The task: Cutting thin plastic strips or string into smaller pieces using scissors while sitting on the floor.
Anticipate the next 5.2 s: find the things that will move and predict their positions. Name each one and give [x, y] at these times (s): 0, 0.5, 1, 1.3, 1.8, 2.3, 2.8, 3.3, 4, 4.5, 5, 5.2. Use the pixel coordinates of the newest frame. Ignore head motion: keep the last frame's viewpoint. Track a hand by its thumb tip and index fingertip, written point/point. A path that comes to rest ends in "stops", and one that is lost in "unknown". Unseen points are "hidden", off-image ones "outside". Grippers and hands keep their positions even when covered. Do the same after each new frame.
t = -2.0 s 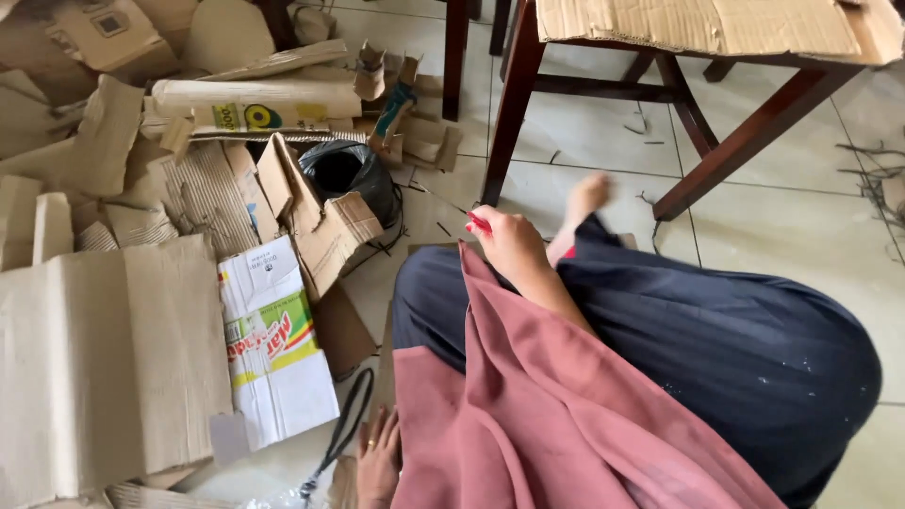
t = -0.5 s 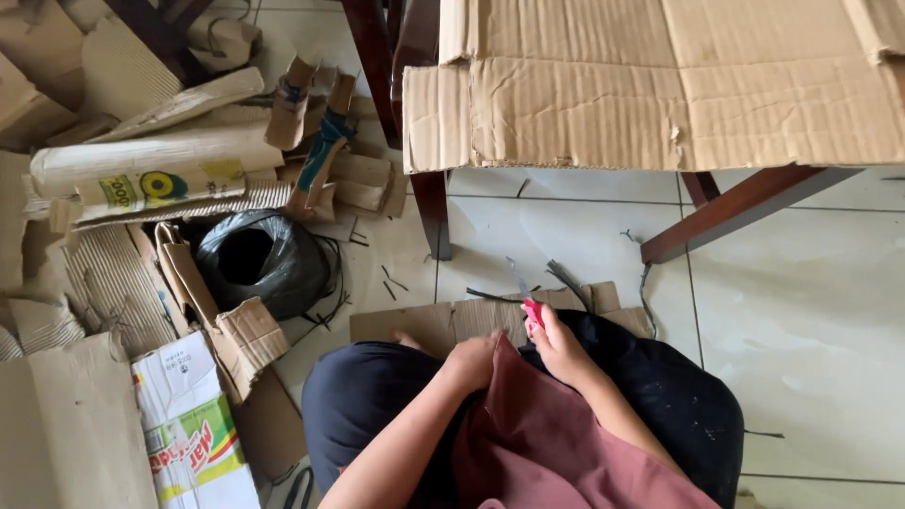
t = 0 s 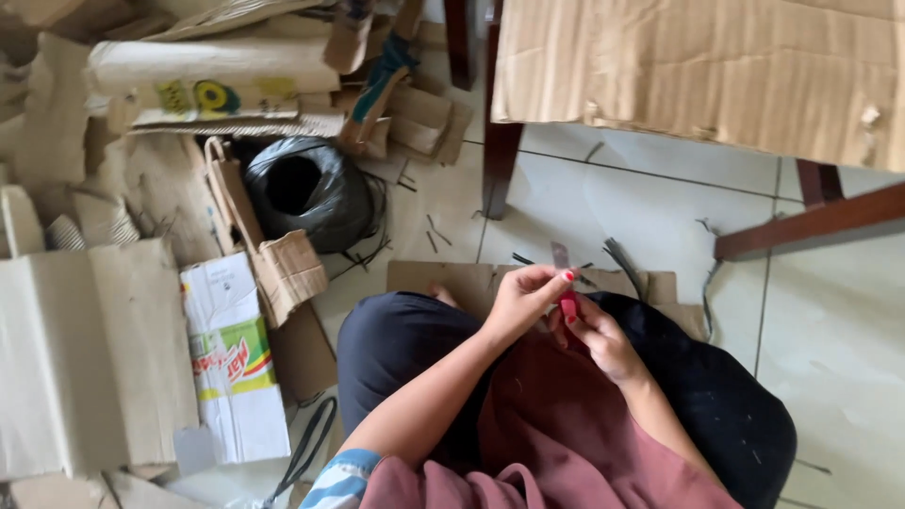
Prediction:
red utility knife: [567, 297] [579, 307] [471, 249] [374, 199] [352, 207] [471, 222] [637, 273] [684, 273] [692, 252] [574, 305] [554, 311] [577, 295]
dark plastic string strip: hidden hidden hidden hidden hidden [485, 178] [586, 199] [597, 261] [589, 220] [582, 237] stops
left hand: [576, 277]/[575, 269] [563, 298]/[560, 280] [515, 336]/[516, 336] [512, 321]/[514, 319] [523, 323]/[523, 317] [565, 303]/[562, 289] [552, 308]/[554, 305] [573, 289]/[569, 280] [485, 269]/[484, 272] [499, 271]/[498, 274] [497, 275]/[496, 278] [507, 282]/[506, 285]
right hand: [562, 313]/[549, 310] [567, 322]/[562, 327] [447, 253]/[443, 254] [354, 197]/[341, 195] [339, 214]/[337, 212] [433, 222]/[435, 219] [597, 264]/[607, 258] [646, 266]/[642, 262] [677, 251]/[683, 253] [573, 308]/[594, 305] [560, 314]/[587, 296] [574, 305]/[594, 297]

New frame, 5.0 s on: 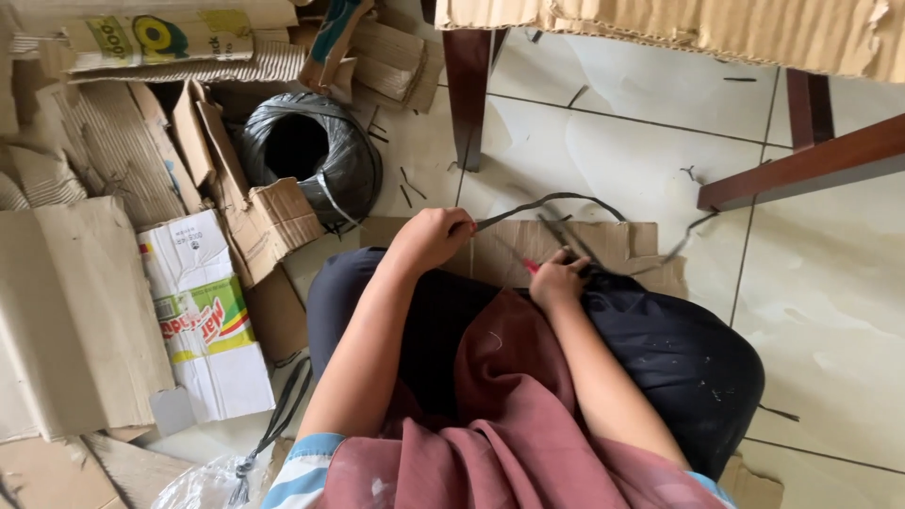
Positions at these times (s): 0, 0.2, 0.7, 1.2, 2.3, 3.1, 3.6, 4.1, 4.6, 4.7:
red utility knife: [532, 266] [555, 248] [736, 263] [670, 435] [706, 435] [864, 375] [470, 264] [494, 228] [609, 211] [627, 212]
dark plastic string strip: [559, 197] [562, 191] [597, 200] [491, 245] [491, 245] [491, 245] [449, 238] [505, 228] [426, 226] [395, 204]
left hand: [467, 226]/[466, 230] [477, 234]/[476, 236] [467, 305]/[468, 284] [439, 344]/[464, 324] [370, 385]/[378, 372] [431, 343]/[445, 329] [352, 216]/[352, 198] [469, 242]/[468, 239] [428, 230]/[425, 234] [386, 220]/[389, 227]
right hand: [538, 268]/[565, 250] [552, 258]/[572, 251] [718, 268]/[716, 263] [656, 431]/[674, 428] [661, 439]/[704, 446] [824, 406]/[856, 361] [463, 283]/[450, 247] [484, 243]/[466, 226] [598, 214]/[577, 211] [620, 214]/[591, 213]

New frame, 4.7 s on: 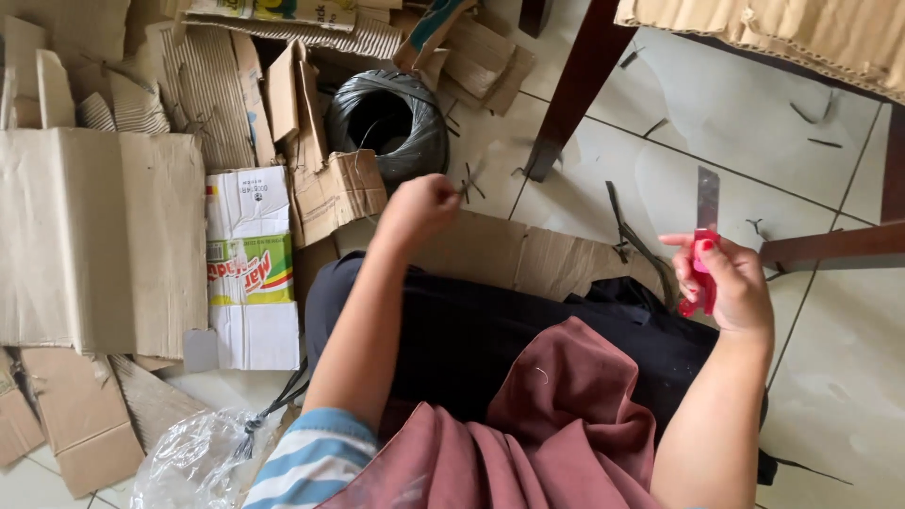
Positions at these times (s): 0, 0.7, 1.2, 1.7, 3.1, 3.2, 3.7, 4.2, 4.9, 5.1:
red utility knife: [704, 246] [586, 232] [614, 222] [531, 244] [567, 261] [568, 261] [572, 274] [581, 268] [557, 279] [642, 275]
dark plastic string strip: [452, 198] [542, 232] [570, 195] [551, 164] [573, 209] [573, 214] [562, 238] [560, 224] stops
left hand: [453, 210]/[454, 217] [501, 227]/[500, 237] [478, 202]/[487, 201] [461, 232]/[468, 230] [548, 214]/[538, 183] [550, 220]/[540, 180] [561, 246]/[572, 224] [551, 223]/[538, 240] [522, 206]/[520, 217] [489, 184]/[492, 191]
right hand: [697, 247]/[664, 241] [568, 230]/[566, 237] [591, 221]/[601, 210] [528, 245]/[517, 234] [571, 229]/[540, 245] [580, 217]/[538, 245] [564, 231]/[541, 273] [582, 245]/[553, 267] [554, 260]/[562, 283] [631, 239]/[640, 268]

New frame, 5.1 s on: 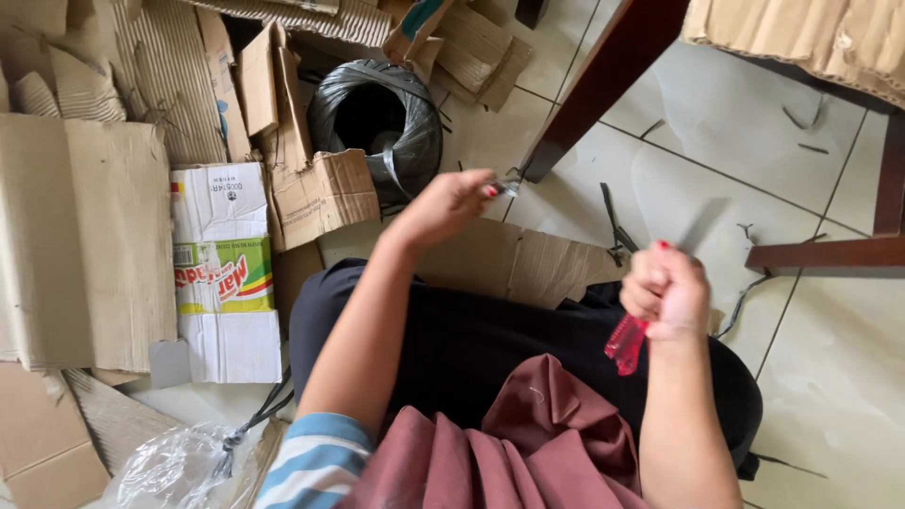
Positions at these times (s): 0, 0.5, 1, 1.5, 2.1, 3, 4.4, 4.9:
red utility knife: [653, 290] [673, 243] [565, 247] [704, 232] [617, 265] [555, 263] [649, 280] [578, 248]
dark plastic string strip: [559, 229] [569, 228] [579, 228] stops
dark plastic string strip: [505, 188] [591, 223] [538, 239] [573, 205] [537, 170] [571, 163] [503, 188] [545, 230]
left hand: [493, 190]/[496, 196] [561, 207]/[552, 229] [534, 241]/[532, 252] [467, 201]/[470, 209] [489, 195]/[488, 192] [544, 240]/[507, 155] [496, 190]/[488, 198] [538, 230]/[538, 232]
right hand: [642, 252]/[651, 282] [649, 219]/[650, 213] [545, 237]/[552, 235] [681, 221]/[679, 222] [614, 244]/[615, 242] [566, 210]/[524, 262] [702, 242]/[639, 287] [536, 240]/[544, 221]

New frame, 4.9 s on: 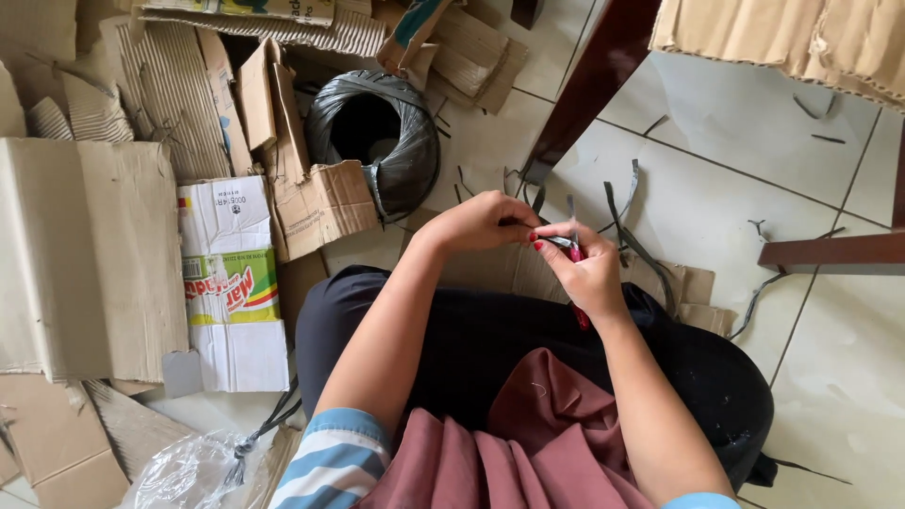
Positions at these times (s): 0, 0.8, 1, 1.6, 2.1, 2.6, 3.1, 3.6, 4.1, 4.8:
red utility knife: [575, 254] [572, 259] [495, 287] [545, 251] [603, 258] [615, 259] stops
dark plastic string strip: [544, 236] [505, 241] [449, 273] [506, 221] [572, 212] [586, 214] [578, 228] stops
left hand: [536, 237]/[536, 239] [459, 175]/[460, 121] [468, 182]/[480, 138] [483, 185]/[485, 171] [565, 237]/[566, 229] [569, 241]/[570, 236] [570, 239]/[570, 242] [579, 250]/[572, 240] [581, 247]/[569, 235] [587, 245]/[571, 239]
right hand: [533, 247]/[541, 228] [540, 264]/[539, 256] [480, 303]/[469, 266] [514, 255]/[519, 249] [559, 248]/[571, 246] [580, 243]/[584, 240] [580, 249]/[580, 244] [580, 245]/[584, 241] [586, 250]/[588, 248] [590, 250]/[588, 249]

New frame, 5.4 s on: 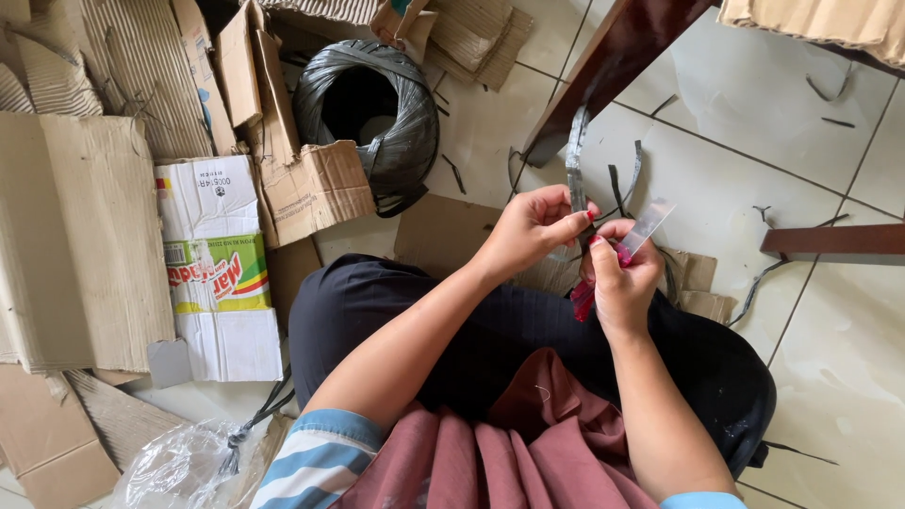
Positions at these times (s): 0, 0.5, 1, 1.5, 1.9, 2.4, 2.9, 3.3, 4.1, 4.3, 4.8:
red utility knife: [619, 256] [627, 254] [626, 257] [625, 261] [632, 248] [698, 216] [744, 228] [676, 221] [634, 240] stops
dark plastic string strip: [578, 202] [596, 213] [591, 218] [597, 215] [594, 211] [485, 179] [439, 193] [567, 199] [591, 210] stops
thin dark plastic strand: hidden hidden hidden hidden hidden [652, 225] [710, 246] hidden hidden hidden hidden
left hand: [593, 219]/[581, 220] [600, 239]/[591, 229] [598, 242]/[590, 230] [597, 236]/[592, 225] [588, 227]/[584, 217] [479, 186]/[471, 187] [432, 190]/[425, 194] [563, 201]/[564, 192] [587, 208]/[586, 200] stops
right hand: [596, 239]/[594, 238] [602, 236]/[602, 236] [598, 242]/[599, 241] [605, 243]/[606, 240] [599, 226]/[605, 229] [678, 215]/[681, 221] [727, 231]/[727, 238] [642, 206]/[649, 205] [595, 214]/[600, 210] stops

